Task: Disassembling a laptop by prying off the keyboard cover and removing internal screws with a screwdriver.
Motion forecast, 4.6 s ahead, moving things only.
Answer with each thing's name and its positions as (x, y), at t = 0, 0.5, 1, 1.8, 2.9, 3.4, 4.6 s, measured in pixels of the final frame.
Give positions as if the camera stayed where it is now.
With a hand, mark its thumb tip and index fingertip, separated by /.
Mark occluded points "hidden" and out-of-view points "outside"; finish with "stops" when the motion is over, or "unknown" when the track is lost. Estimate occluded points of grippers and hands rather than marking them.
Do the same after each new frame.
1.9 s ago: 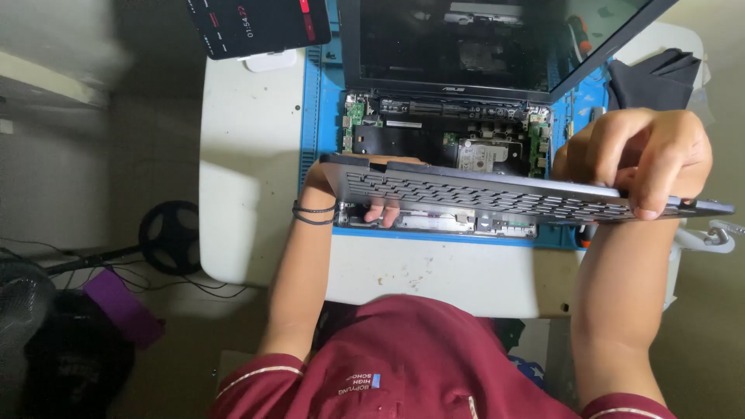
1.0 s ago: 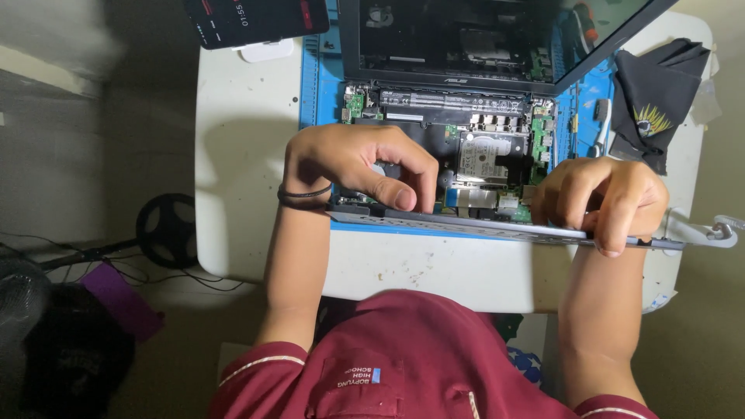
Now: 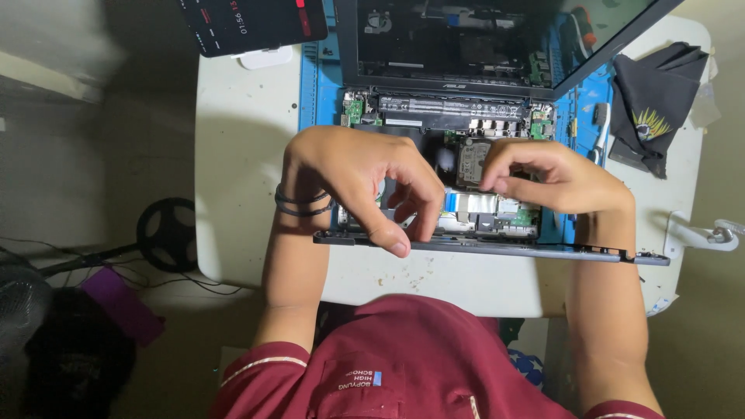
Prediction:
laptop keyboard cover: (489, 247) (486, 258) (485, 260) (481, 264) (480, 271) (482, 268) (487, 274)
left hand: (406, 255)/(415, 243) (404, 273)/(414, 259) (402, 279)/(414, 264) (399, 286)/(408, 269) (401, 292)/(406, 277) (402, 289)/(407, 274) (403, 296)/(409, 278)
right hand: (494, 184)/(482, 189) (450, 194)/(447, 186) (463, 203)/(443, 201) (434, 215)/(437, 197) (428, 212)/(437, 202) (428, 213)/(434, 205) (443, 232)/(441, 225)

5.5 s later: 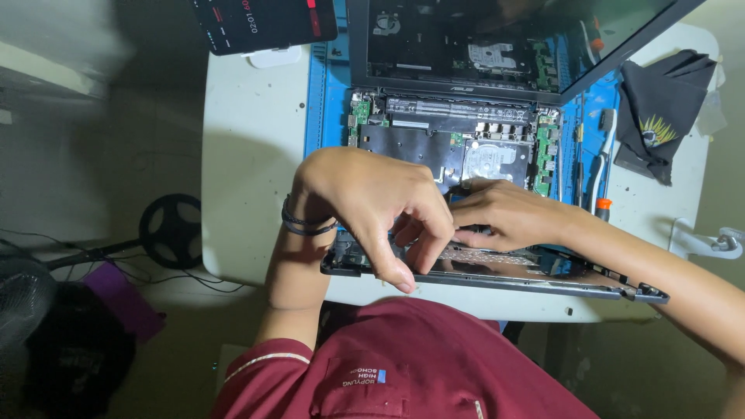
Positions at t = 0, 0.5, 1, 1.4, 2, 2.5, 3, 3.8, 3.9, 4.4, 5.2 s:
laptop keyboard cover: (491, 271) (492, 255) (492, 272) (488, 268) (490, 240) (498, 181) (510, 176) (465, 203) (456, 205) (441, 213) (423, 199)
left hand: (411, 291)/(414, 272) (411, 261)/(420, 252) (415, 287)/(423, 275) (421, 289)/(412, 268) (418, 234)/(411, 231) (410, 185)/(421, 177) (440, 166)/(456, 159) (412, 154)/(437, 128) (405, 157)/(431, 125) (375, 175)/(403, 130) (411, 190)/(420, 129)
right hand: (452, 243)/(442, 239) (547, 194)/(523, 216) (498, 162)/(486, 189) (516, 136)/(506, 162) (601, 152)/(562, 187) (693, 146)/(624, 151) (722, 147)/(651, 149) (662, 145)/(597, 165) (608, 166)/(584, 159) (556, 195)/(556, 140) (515, 177)/(497, 134)

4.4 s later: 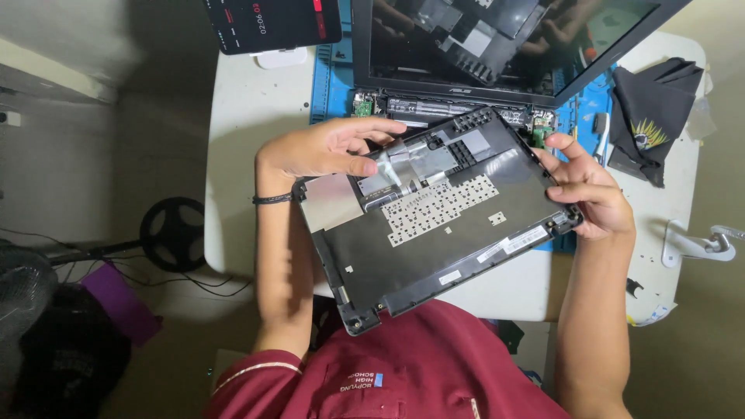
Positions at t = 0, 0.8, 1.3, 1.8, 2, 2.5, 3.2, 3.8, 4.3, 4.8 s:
laptop keyboard cover: (439, 211) (423, 197) (398, 189) (374, 191) (366, 191) (348, 197) (302, 191) (279, 189) stops
left hand: (376, 171)/(403, 129) (410, 186)/(419, 129) (477, 237)/(475, 205) (459, 216)/(463, 214) (451, 204)/(456, 203) (428, 199)/(433, 196) (373, 166)/(379, 162) (338, 134)/(337, 135) (339, 129)/(339, 136) (353, 132)/(339, 137)
right hand: (551, 195)/(551, 142) (511, 177)/(494, 136) (482, 150)/(476, 132) (458, 148)/(450, 121) (448, 145)/(441, 121) (435, 147)/(419, 131) (404, 146)/(388, 129) (404, 151)/(388, 143) (428, 152)/(416, 146) (536, 172)/(529, 166)

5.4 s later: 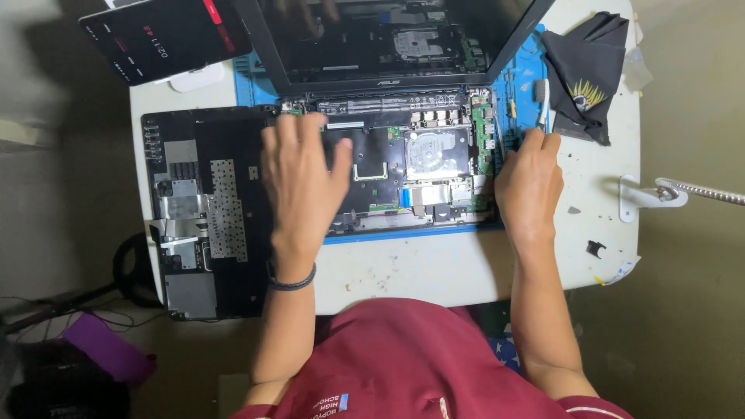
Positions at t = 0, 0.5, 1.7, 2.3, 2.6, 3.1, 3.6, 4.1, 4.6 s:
black precision screwdriver with blue cap: (513, 128) (513, 128) (518, 135) (464, 170) (430, 148) (414, 114) (400, 118) (395, 118) (388, 111)
left hand: (342, 144)/(324, 122) (473, 165)/(493, 146) (486, 163)/(497, 139) (425, 137)/(443, 119) (376, 140)/(378, 137) (331, 140)/(330, 113) (301, 146)/(281, 115) (299, 140)/(287, 114) (371, 131)/(374, 91)
right hand: (517, 157)/(528, 143) (503, 152)/(508, 151) (518, 158)/(521, 153) (466, 179)/(466, 169) (439, 158)/(442, 141) (435, 108)/(448, 101) (422, 111)/(430, 107) (416, 111)/(424, 107) (412, 104)/(387, 75)

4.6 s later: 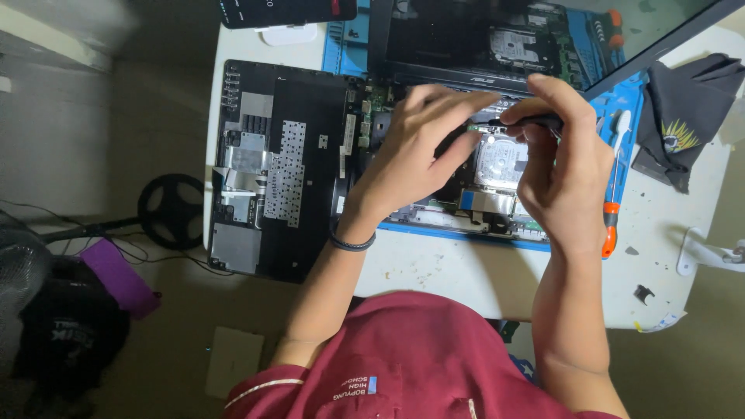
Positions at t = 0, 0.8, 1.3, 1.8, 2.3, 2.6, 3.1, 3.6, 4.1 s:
black precision screwdriver with blue cap: (516, 121) (521, 103) (527, 105) (513, 107) (505, 111) (502, 112) (503, 114) (503, 127) (516, 128)
left hand: (474, 134)/(495, 95) (500, 118)/(508, 108) (493, 123)/(509, 108) (478, 122)/(491, 112) (435, 141)/(441, 122) (438, 160)/(439, 140) (443, 168)/(439, 146) (451, 174)/(439, 143) (453, 179)/(438, 144)
right hand: (546, 119)/(535, 85) (522, 97)/(519, 74) (526, 96)/(525, 80) (508, 98)/(501, 85) (516, 102)/(558, 99) (501, 109)/(520, 97) (533, 109)/(533, 83) (516, 125)/(529, 124) (508, 131)/(526, 123)

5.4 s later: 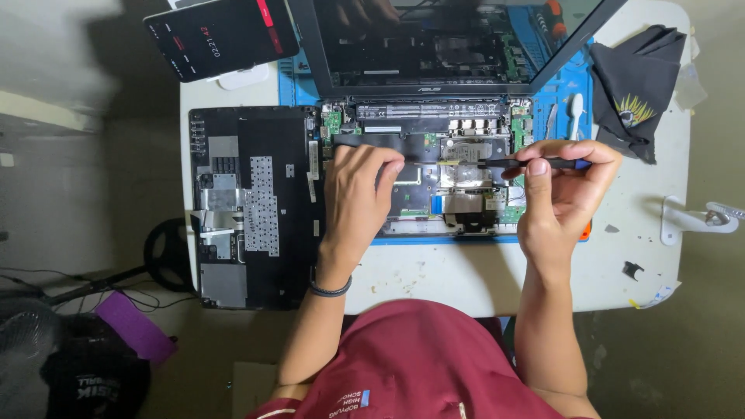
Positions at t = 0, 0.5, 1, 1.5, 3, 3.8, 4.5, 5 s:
black precision screwdriver with blue cap: (495, 163) (481, 171) (467, 171) (460, 178) (426, 183) (426, 183) (426, 183) hidden
long black laptop battery: (428, 112) (428, 112) (428, 112) (428, 112) (428, 112) (425, 111) (406, 140) (385, 151)
left hand: (399, 162)/(398, 166) (438, 173)/(439, 170) (425, 181)/(426, 177) (418, 182)/(423, 168) (378, 147)/(362, 124) (376, 145)/(360, 119) (397, 153)/(387, 147) (370, 158)/(348, 141)
right hand: (541, 160)/(566, 158) (517, 163)/(543, 159) (495, 165)/(509, 154) (475, 178)/(470, 175) (453, 138)/(449, 128) (437, 119)/(436, 112) (422, 159)/(423, 151) (391, 163)/(394, 162)

